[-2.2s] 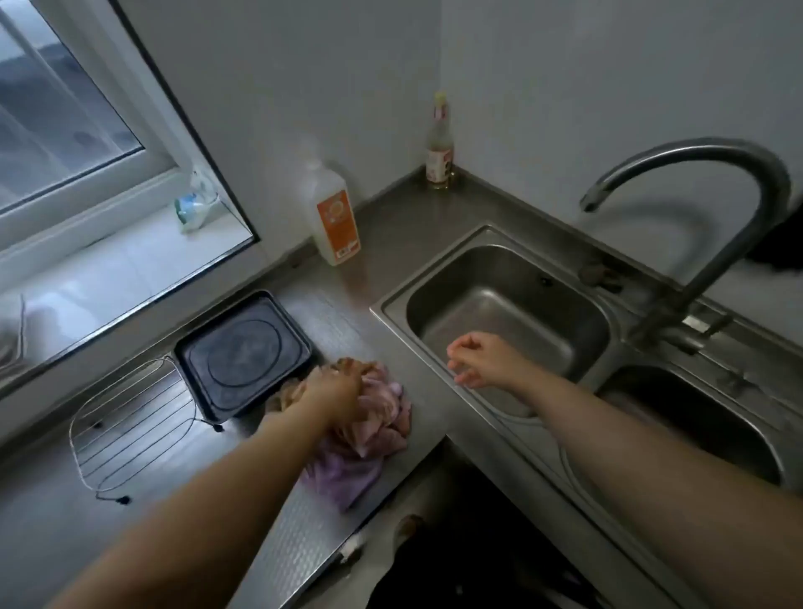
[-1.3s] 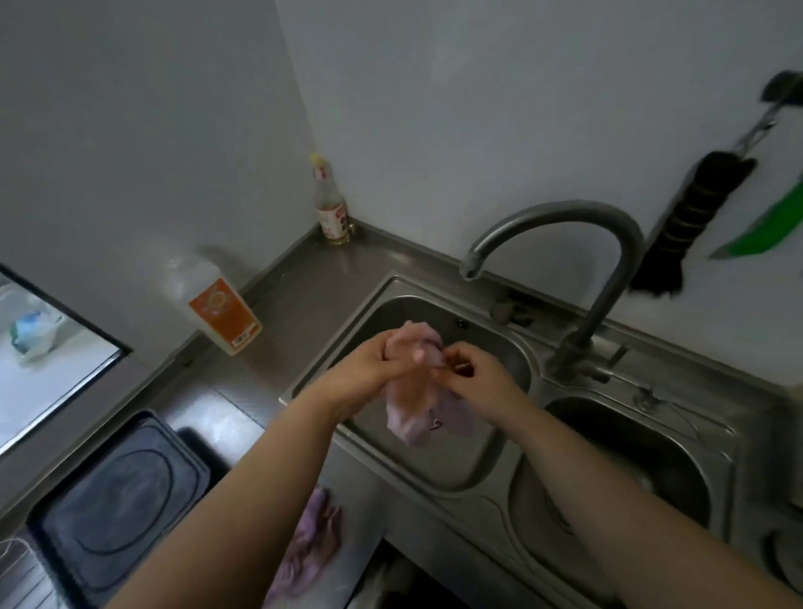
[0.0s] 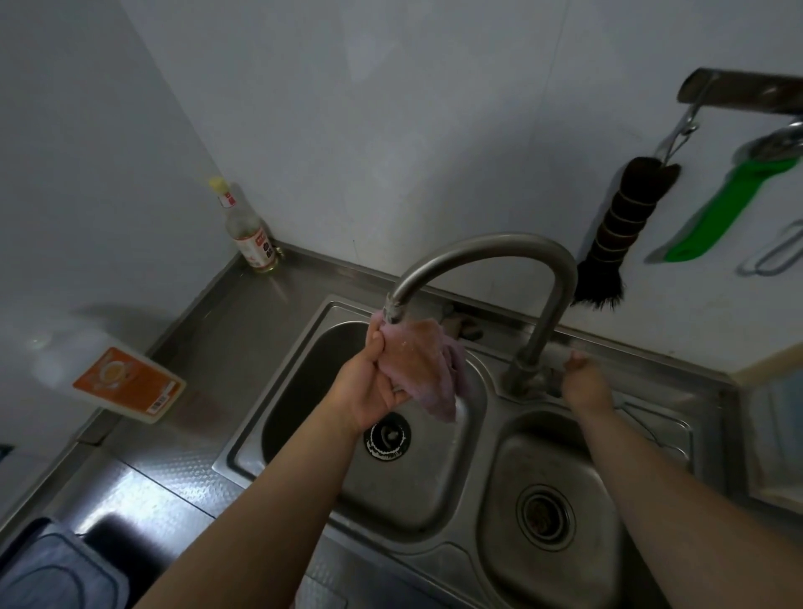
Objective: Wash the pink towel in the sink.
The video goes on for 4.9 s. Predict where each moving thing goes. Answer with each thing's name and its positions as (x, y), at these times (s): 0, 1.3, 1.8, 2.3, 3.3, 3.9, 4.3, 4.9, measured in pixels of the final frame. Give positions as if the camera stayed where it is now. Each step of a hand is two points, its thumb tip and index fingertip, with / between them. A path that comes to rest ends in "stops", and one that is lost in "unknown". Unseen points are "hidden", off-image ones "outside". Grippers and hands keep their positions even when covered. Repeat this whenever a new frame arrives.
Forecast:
pink towel: (422, 363) hidden (389, 405) (369, 360) (346, 364) (376, 368) (411, 368) (398, 411)

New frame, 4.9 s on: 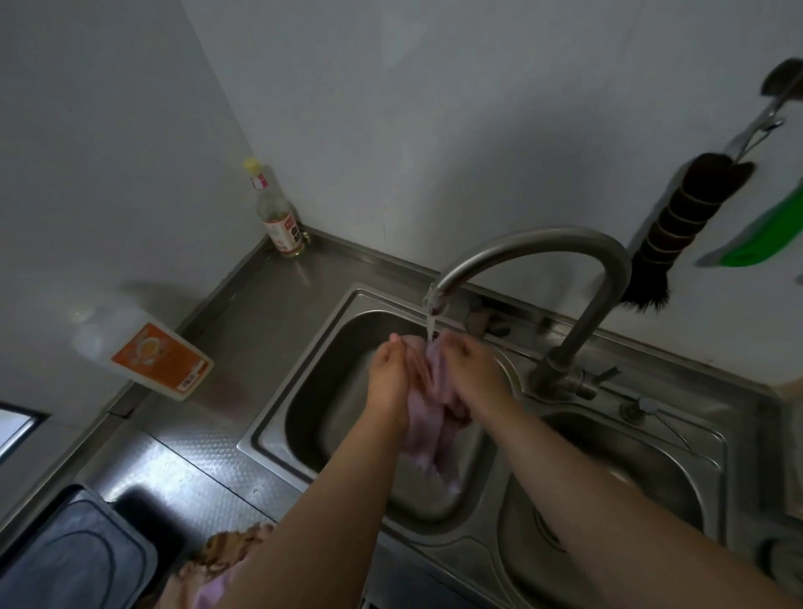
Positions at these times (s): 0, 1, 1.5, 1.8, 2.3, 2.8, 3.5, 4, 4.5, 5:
pink towel: (430, 404) (440, 403) (444, 416) (439, 406) (429, 392) (406, 391) (430, 400) (400, 390) (410, 393) (415, 397)
left hand: (399, 334)/(421, 351) (429, 336)/(452, 350) (421, 330)/(427, 332) unknown
right hand: (441, 333)/(432, 355) (436, 322)/(434, 338) (421, 318)/(422, 339) unknown

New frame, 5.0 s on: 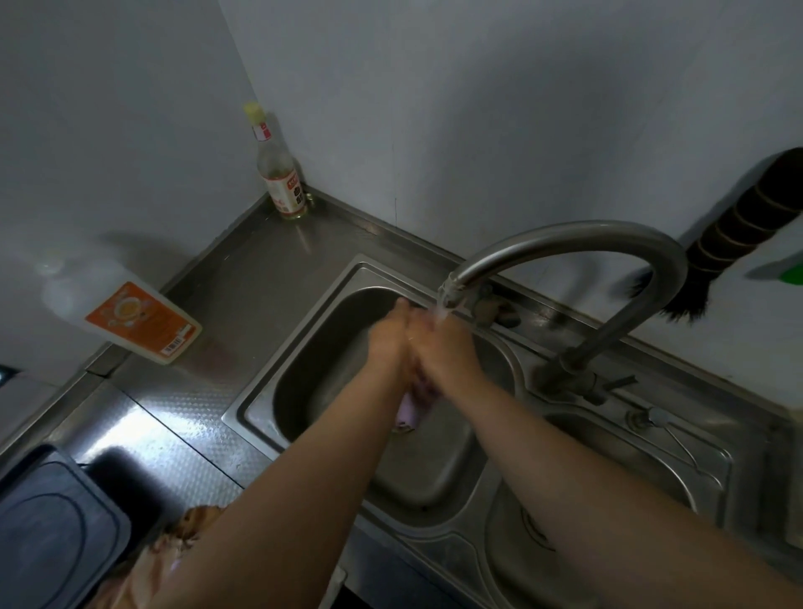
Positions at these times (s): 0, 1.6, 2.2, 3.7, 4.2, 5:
pink towel: (417, 392) (422, 361) (399, 350) (409, 371) (422, 385) (438, 363)
left hand: (411, 303)/(427, 316) (413, 312)/(432, 329) (380, 317)/(388, 325) (401, 314)/(414, 320) (440, 325)/(446, 343) (399, 333)/(398, 357)
right hand: (414, 308)/(409, 337) (419, 299)/(419, 332) (424, 317)/(428, 336) (401, 328)/(400, 324) (455, 296)/(448, 305) (468, 348)/(458, 321)

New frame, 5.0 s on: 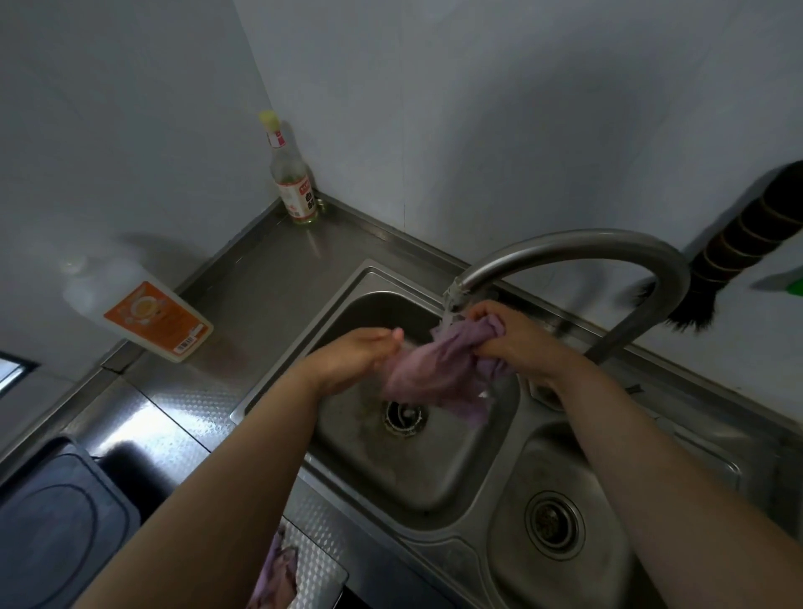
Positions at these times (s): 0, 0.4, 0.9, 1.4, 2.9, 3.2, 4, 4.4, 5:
pink towel: (443, 367) (434, 359) (445, 396) (444, 376) (435, 359) (438, 380) (449, 388) (426, 352) (436, 356)
left hand: (405, 335)/(404, 359) (399, 315)/(401, 344) (449, 298)/(465, 316) (456, 323)/(474, 341) (385, 297)/(398, 322) (423, 306)/(439, 320) (442, 313)/(458, 326) (409, 320)/(416, 331) (406, 304)/(422, 319)
right hand: (473, 353)/(463, 326) (473, 337)/(476, 335) (457, 295)/(443, 319) (460, 311)/(448, 327) (448, 352)/(450, 347) (426, 311)/(424, 337) (445, 303)/(439, 328) (444, 346)/(449, 325) (447, 316)/(444, 316)

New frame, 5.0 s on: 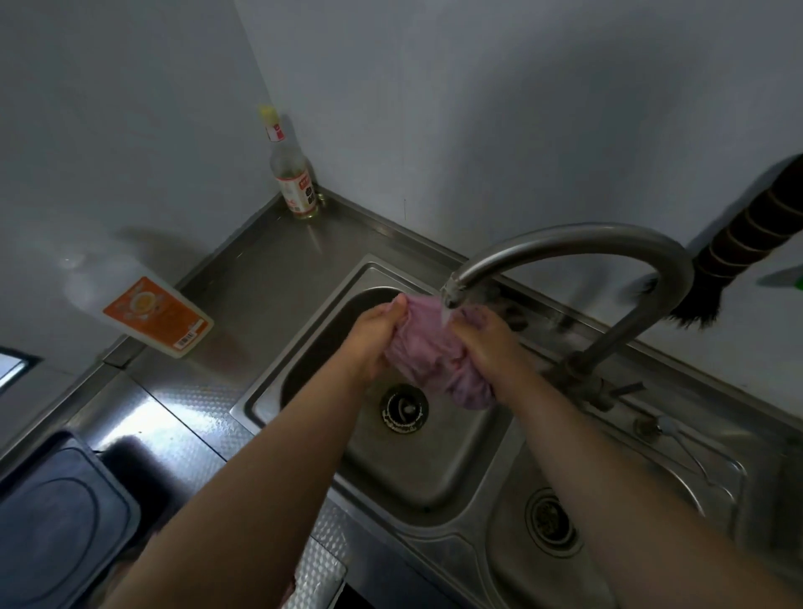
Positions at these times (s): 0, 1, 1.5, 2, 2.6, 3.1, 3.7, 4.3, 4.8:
pink towel: (434, 353) (427, 359) (414, 353) (426, 364) (444, 383) (433, 370) (412, 351) (424, 393) (391, 351)
left hand: (405, 300)/(420, 315) (416, 332)/(438, 341) (428, 336)/(429, 336) (387, 297)/(408, 315) (427, 301)/(450, 324) (431, 321)/(436, 333) (413, 322)/(433, 330) (416, 306)/(436, 319) (360, 279)/(375, 288)
right hand: (445, 312)/(442, 313) (445, 332)/(456, 319) (458, 310)/(448, 317) (442, 338)/(443, 344) (435, 299)/(432, 322) (438, 301)/(434, 323) (438, 314)/(444, 312) (418, 302)/(409, 342) (436, 356)/(431, 355)

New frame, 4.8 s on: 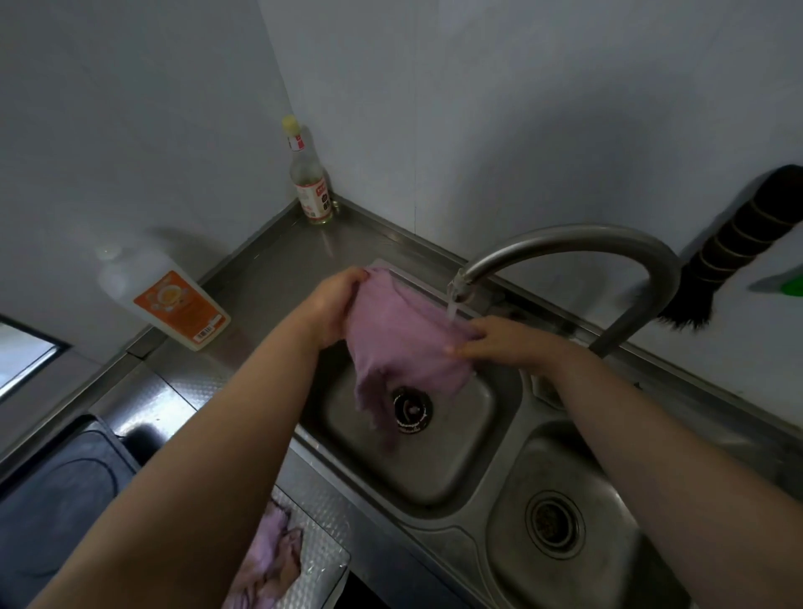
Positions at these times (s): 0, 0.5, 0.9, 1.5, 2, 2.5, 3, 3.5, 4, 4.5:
pink towel: (400, 343) (433, 357) (440, 377) (446, 332) (447, 390) (436, 353) (436, 336) (420, 345) (432, 319) (445, 348)
left hand: (373, 275)/(387, 285) (423, 326)/(432, 357) (436, 335)/(445, 352) (405, 350)/(411, 333) unknown
right hand: (442, 348)/(437, 348) (467, 282)/(454, 283) (467, 367)/(485, 315) (474, 315)/(470, 316) (439, 304)/(418, 316) (484, 275)/(465, 291) (405, 401)/(401, 369) (446, 385)/(446, 379) (415, 325)/(424, 297) (452, 294)/(445, 304)

